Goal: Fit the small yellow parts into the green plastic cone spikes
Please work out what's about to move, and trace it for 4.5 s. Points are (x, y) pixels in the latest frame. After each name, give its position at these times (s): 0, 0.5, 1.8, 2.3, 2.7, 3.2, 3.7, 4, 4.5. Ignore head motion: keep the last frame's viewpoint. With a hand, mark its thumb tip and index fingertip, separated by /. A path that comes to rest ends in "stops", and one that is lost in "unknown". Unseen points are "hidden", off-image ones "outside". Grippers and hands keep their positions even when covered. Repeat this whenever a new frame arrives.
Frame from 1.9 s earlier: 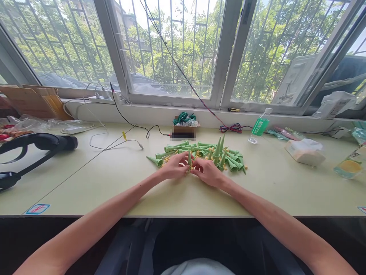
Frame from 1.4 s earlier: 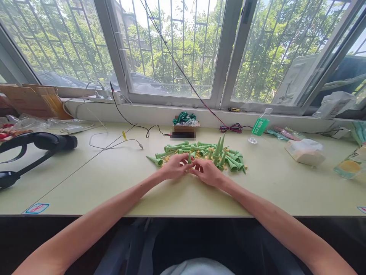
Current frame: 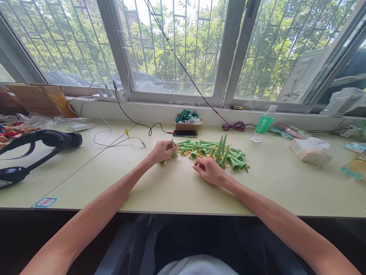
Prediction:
left hand: (179, 147)/(177, 150) (177, 149)/(176, 149) (170, 157)/(169, 157) (171, 159)/(166, 161) (176, 162)/(169, 163) (190, 168)/(180, 171) (170, 158)/(164, 160) stops

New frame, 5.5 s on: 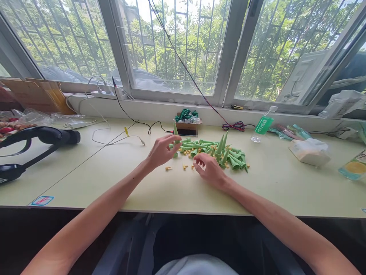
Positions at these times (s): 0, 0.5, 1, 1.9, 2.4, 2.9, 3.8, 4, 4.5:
green plastic cone spike: (176, 135) (185, 154) (186, 154) (187, 159) (188, 160) stops
small yellow plastic part: (193, 167) hidden hidden (193, 159) stops
left hand: (181, 144)/(182, 143) (188, 159)/(192, 146) (189, 161)/(192, 146) (190, 166)/(192, 159) (189, 166)/(193, 161) (191, 168)/(195, 159) (194, 170)/(196, 159) (193, 170)/(193, 165) (193, 171)/(192, 167)
right hand: (195, 164)/(193, 163) (189, 172)/(183, 173) (191, 168)/(188, 170) (197, 166)/(193, 168) (198, 162)/(193, 163) (197, 161)/(191, 159) (195, 162)/(194, 157) stops

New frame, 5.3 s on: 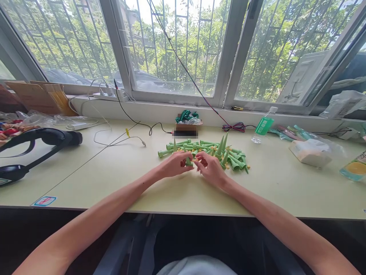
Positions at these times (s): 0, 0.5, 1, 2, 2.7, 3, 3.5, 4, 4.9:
right hand: (195, 162)/(195, 160) (196, 161)/(196, 165) (196, 161)/(197, 167) (193, 162)/(196, 166) (195, 161)/(200, 170) (196, 160)/(202, 170) (197, 158)/(201, 167) (197, 158)/(202, 169) (195, 164)/(195, 167)

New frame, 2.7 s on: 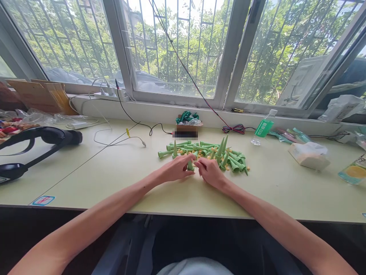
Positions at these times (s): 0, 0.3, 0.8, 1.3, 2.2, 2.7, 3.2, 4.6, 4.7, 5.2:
left hand: (194, 173)/(195, 164) (194, 173)/(196, 161) (194, 170)/(194, 165) (195, 171)/(195, 166) (191, 170)/(192, 166) (192, 171)/(192, 167) (193, 171)/(193, 167) (194, 170)/(192, 166) (195, 170)/(192, 166) (196, 176)/(194, 171)
right hand: (195, 162)/(200, 172) (196, 161)/(201, 171) (197, 160)/(201, 169) (197, 159)/(201, 170) (195, 165)/(195, 168) (196, 164)/(197, 171) (195, 163)/(198, 171) (195, 165)/(192, 163) (195, 166)/(192, 164) (194, 165)/(198, 172)

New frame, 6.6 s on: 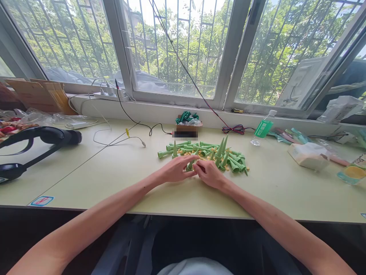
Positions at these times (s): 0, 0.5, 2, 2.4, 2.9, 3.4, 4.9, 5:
green plastic cone spike: (189, 166) (190, 165) (191, 158) (193, 155) (194, 155) (194, 158) stops
left hand: (194, 172)/(200, 160) (194, 171)/(199, 161) (196, 166)/(194, 147) (198, 166)/(195, 153) (196, 166)/(198, 155) (194, 168)/(197, 160) (196, 170)/(191, 168) (196, 169)/(192, 167)
right hand: (194, 165)/(199, 174) (195, 165)/(199, 175) (193, 161)/(196, 169) (194, 160)/(196, 167) (194, 160)/(193, 167) (191, 166)/(193, 172) (191, 165)/(196, 176) (192, 164)/(196, 175)

